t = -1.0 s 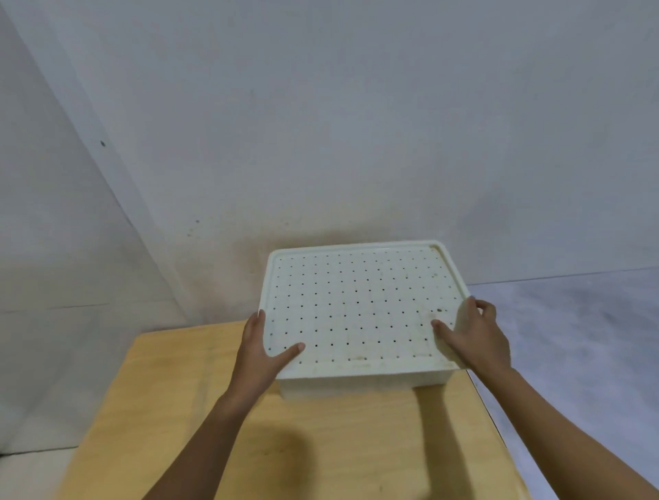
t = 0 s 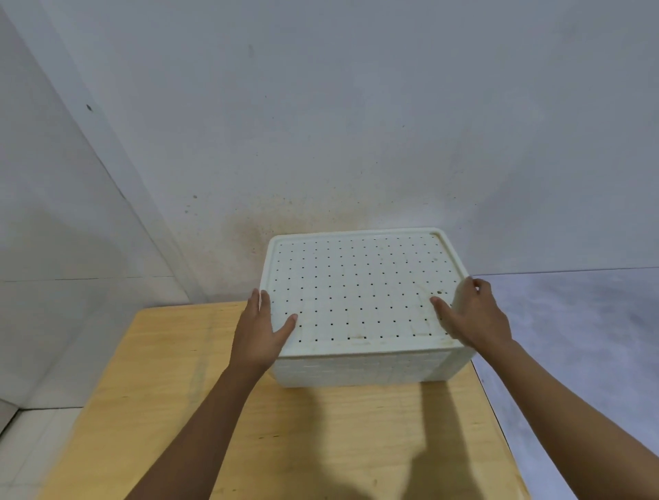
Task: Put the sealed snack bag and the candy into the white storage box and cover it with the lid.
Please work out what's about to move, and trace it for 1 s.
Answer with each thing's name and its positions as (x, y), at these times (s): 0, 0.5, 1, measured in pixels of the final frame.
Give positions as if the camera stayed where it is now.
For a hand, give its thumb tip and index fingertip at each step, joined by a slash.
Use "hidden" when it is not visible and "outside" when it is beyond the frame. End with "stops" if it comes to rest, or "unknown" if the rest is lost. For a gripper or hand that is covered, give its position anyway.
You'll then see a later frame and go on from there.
left hand: (294, 312)/(262, 287) (338, 314)/(317, 284) (337, 313)/(316, 282)
right hand: (432, 299)/(464, 290) (400, 305)/(417, 276) (396, 312)/(406, 285)

